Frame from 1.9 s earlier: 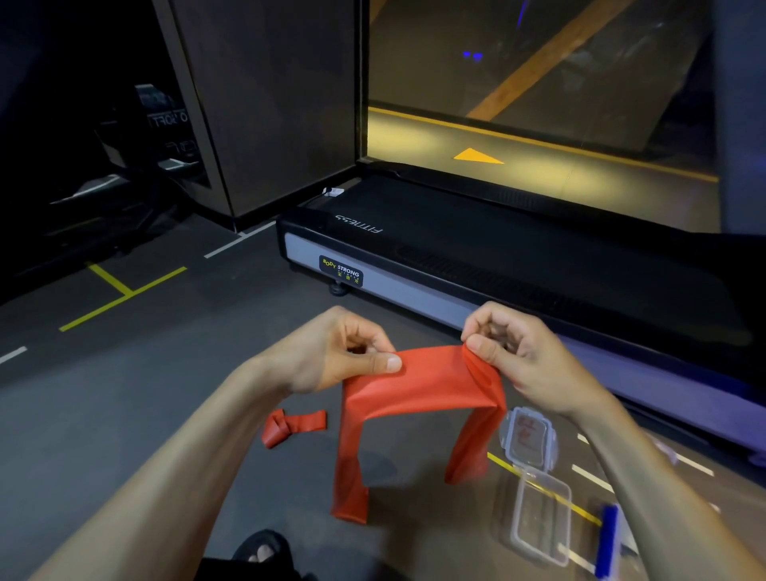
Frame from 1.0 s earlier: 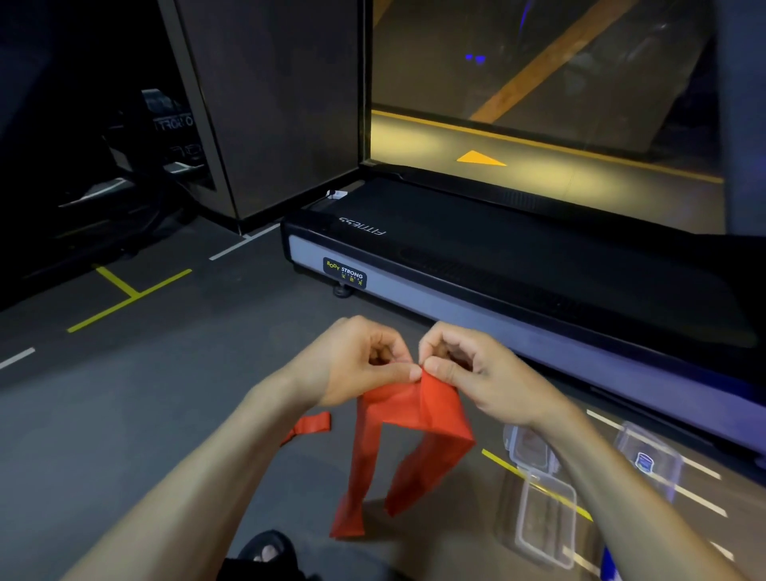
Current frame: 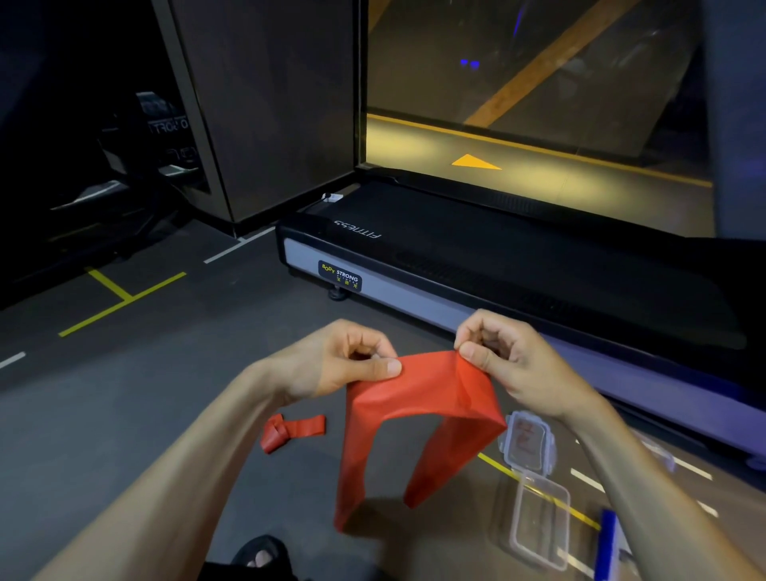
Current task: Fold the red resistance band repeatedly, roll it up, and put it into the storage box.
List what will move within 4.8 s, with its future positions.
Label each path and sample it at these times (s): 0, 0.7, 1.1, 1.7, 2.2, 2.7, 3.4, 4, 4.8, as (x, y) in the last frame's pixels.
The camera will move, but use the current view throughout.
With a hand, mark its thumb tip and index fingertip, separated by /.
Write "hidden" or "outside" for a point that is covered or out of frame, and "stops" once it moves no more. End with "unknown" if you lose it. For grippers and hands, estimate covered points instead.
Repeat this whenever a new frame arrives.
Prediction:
wide red resistance band: (425, 391) (400, 429) (428, 403) (434, 395) (409, 430) (426, 416) (430, 402) (411, 425) (442, 406)
left hand: (397, 369)/(394, 379) (417, 373)/(405, 380) (412, 382)/(407, 390) (416, 366)/(415, 371) (421, 381)/(402, 389) (407, 387)/(400, 395) (414, 364)/(410, 378) (419, 378)/(402, 392) (424, 375)/(423, 378)
right hand: (457, 346)/(458, 354) (420, 361)/(422, 367) (445, 338)/(445, 345) (466, 345)/(466, 351) (419, 367)/(420, 372) (446, 354)/(446, 359) (466, 354)/(465, 361) (421, 369)/(418, 373) (462, 351)/(463, 355)

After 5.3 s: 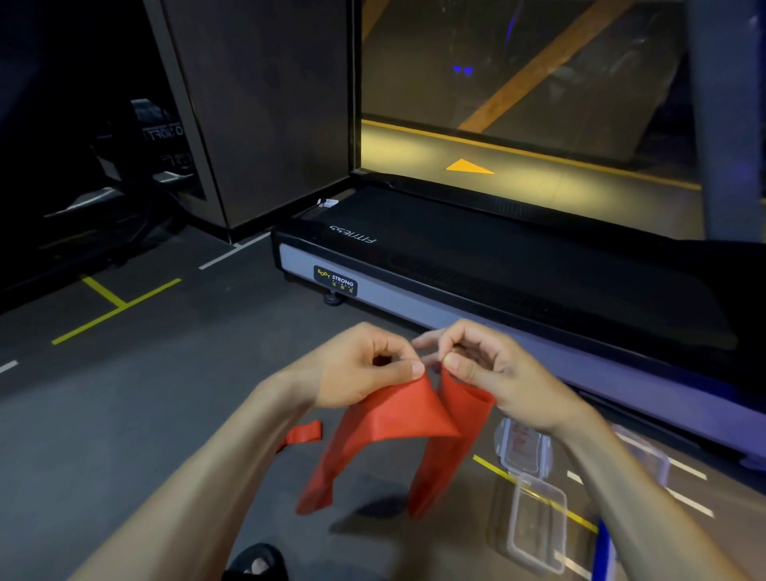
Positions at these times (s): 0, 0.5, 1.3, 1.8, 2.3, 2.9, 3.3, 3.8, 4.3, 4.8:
wide red resistance band: (413, 419) (429, 407) (430, 392) (432, 394) (418, 428) (421, 420) (424, 408) (437, 417) (438, 420) (442, 409)
left hand: (421, 368)/(414, 385) (403, 371)/(398, 388) (407, 367)/(404, 375) (417, 367)/(409, 377) (430, 373)/(408, 385) (422, 385)/(406, 396) (406, 387)/(402, 390) (412, 397)/(403, 395) (411, 398)/(407, 394) (409, 391)/(404, 389)
right hand: (442, 361)/(439, 363) (440, 343)/(438, 351) (455, 348)/(457, 355) (461, 350)/(461, 357) (427, 367)/(427, 371) (428, 369)/(430, 376) (454, 360)/(458, 365) (455, 356)/(457, 360) (460, 354)/(458, 359) (462, 353)/(461, 358)

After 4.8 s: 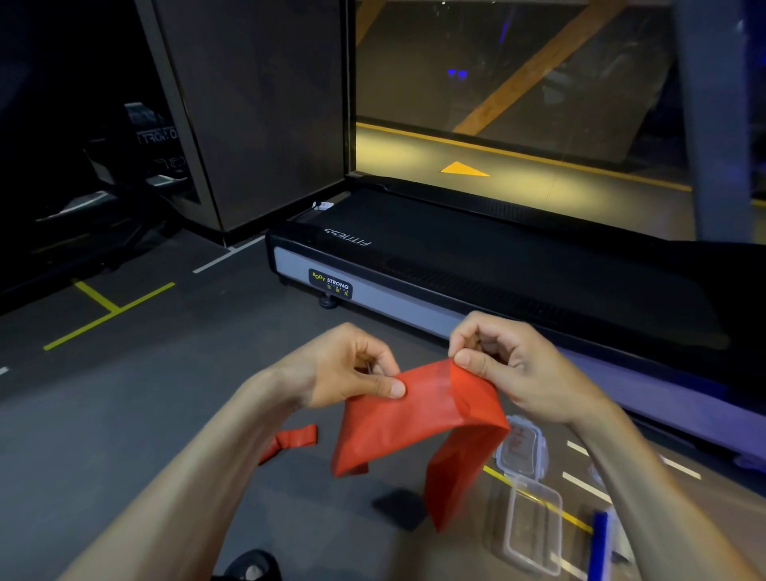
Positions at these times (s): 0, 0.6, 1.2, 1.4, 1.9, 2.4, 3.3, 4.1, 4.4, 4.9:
wide red resistance band: (433, 413) (407, 442) (410, 442) (413, 428) (413, 415) (389, 437) (413, 424) (404, 439) (404, 443) (419, 424)
left hand: (401, 395)/(396, 393) (408, 403)/(401, 399) (394, 414)/(366, 422) (388, 414)/(380, 415) (386, 386)/(379, 393) (397, 394)/(392, 400) (383, 400)/(375, 397) (411, 389)/(389, 401) (405, 389)/(391, 394) (388, 398)/(380, 396)
right hand: (453, 357)/(452, 361) (428, 372)/(425, 373) (423, 363)/(423, 368) (431, 363)/(431, 367) (442, 366)/(443, 372) (424, 374)/(421, 378) (425, 367)/(427, 373) (413, 371)/(411, 373) (407, 376)/(409, 380) (428, 359)/(428, 364)

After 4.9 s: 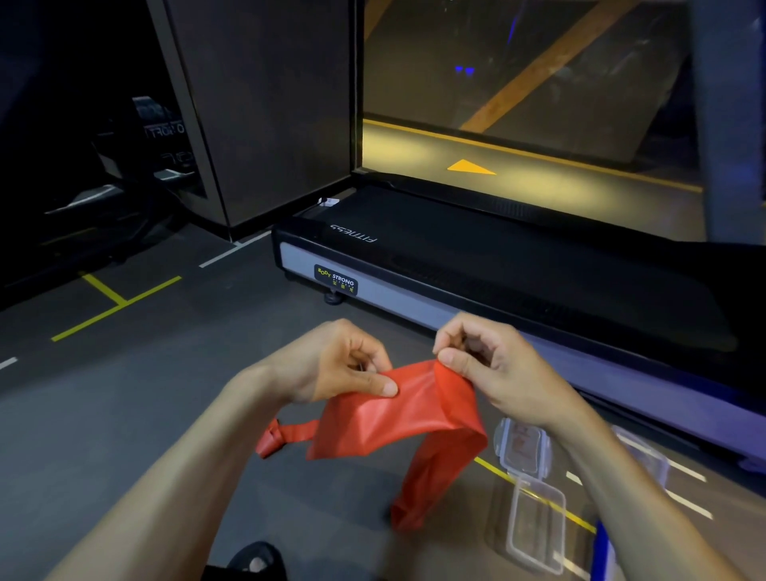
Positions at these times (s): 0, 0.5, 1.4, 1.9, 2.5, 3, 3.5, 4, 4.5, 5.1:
wide red resistance band: (429, 419) (433, 418) (413, 441) (425, 424) (432, 424) (419, 443) (404, 442) (409, 441) stops
left hand: (398, 392)/(389, 390) (399, 396)/(391, 391) (422, 393)/(406, 399) (398, 388)/(393, 390) (401, 387)/(391, 386) (410, 389)/(395, 392) (411, 393)/(399, 393) (402, 400)/(389, 400) (401, 406)/(388, 399) (407, 399)/(395, 399)
right hand: (438, 354)/(438, 360) (445, 355)/(445, 360) (416, 368)/(415, 372) (437, 361)/(436, 364) (440, 361)/(438, 363) (426, 365)/(424, 368) (411, 375)/(412, 377) (430, 368)/(427, 372) (433, 368)/(431, 371) (423, 366)/(421, 367)

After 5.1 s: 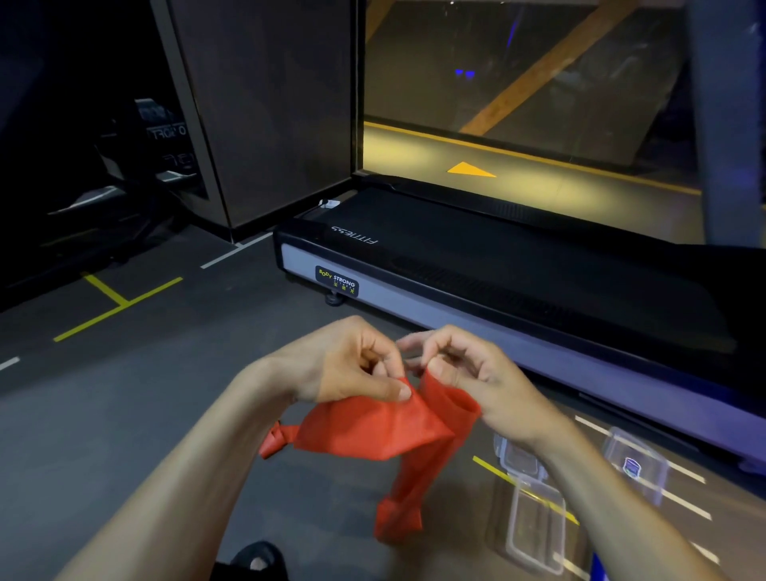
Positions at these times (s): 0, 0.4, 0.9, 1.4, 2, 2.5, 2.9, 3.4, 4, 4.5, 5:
wide red resistance band: (414, 436) (403, 448) (436, 429) (438, 432) (437, 433) (436, 430) (405, 447) (435, 433) (444, 418) (446, 416) (431, 423)
left hand: (410, 398)/(397, 398) (403, 401)/(391, 400) (402, 399)/(387, 393) (402, 398)/(387, 392) (398, 398)/(384, 394) (401, 381)/(395, 385) (396, 395)/(391, 395) (388, 376)/(381, 368) (387, 348)/(384, 339) (388, 336)/(388, 319) (390, 334)/(392, 304)
right hand: (426, 365)/(423, 367) (406, 375)/(408, 378) (435, 358)/(433, 361) (440, 360)/(438, 364) (440, 362)/(438, 366) (435, 357)/(435, 362) (403, 381)/(405, 385) (434, 362)/(434, 367) (448, 352)/(450, 355) (448, 348)/(449, 351) (433, 360)/(433, 362)

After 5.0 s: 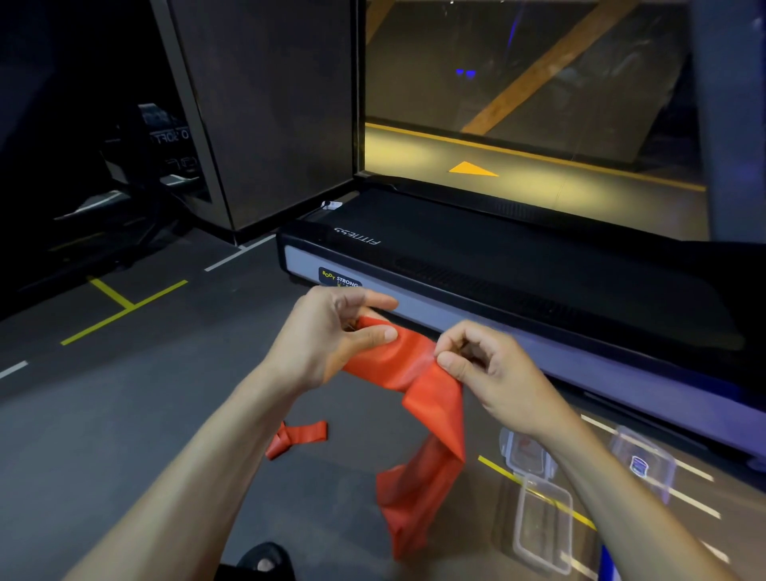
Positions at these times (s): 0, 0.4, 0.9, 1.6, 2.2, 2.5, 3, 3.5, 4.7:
wide red resistance band: (437, 422) (394, 436) (407, 431) (418, 420) (418, 419) (418, 426) stops
left hand: (395, 334)/(397, 304) (409, 345)/(423, 316) (410, 333)/(419, 282) (393, 299)/(397, 326) (399, 314)/(407, 318) (406, 320)/(407, 316) (414, 324)/(413, 310) stops
right hand: (438, 359)/(438, 361) (420, 361)/(418, 365) (417, 345)/(415, 346) (427, 344)/(429, 347) (429, 348)/(429, 349) (429, 351)/(426, 353) (430, 346)/(429, 349) stops

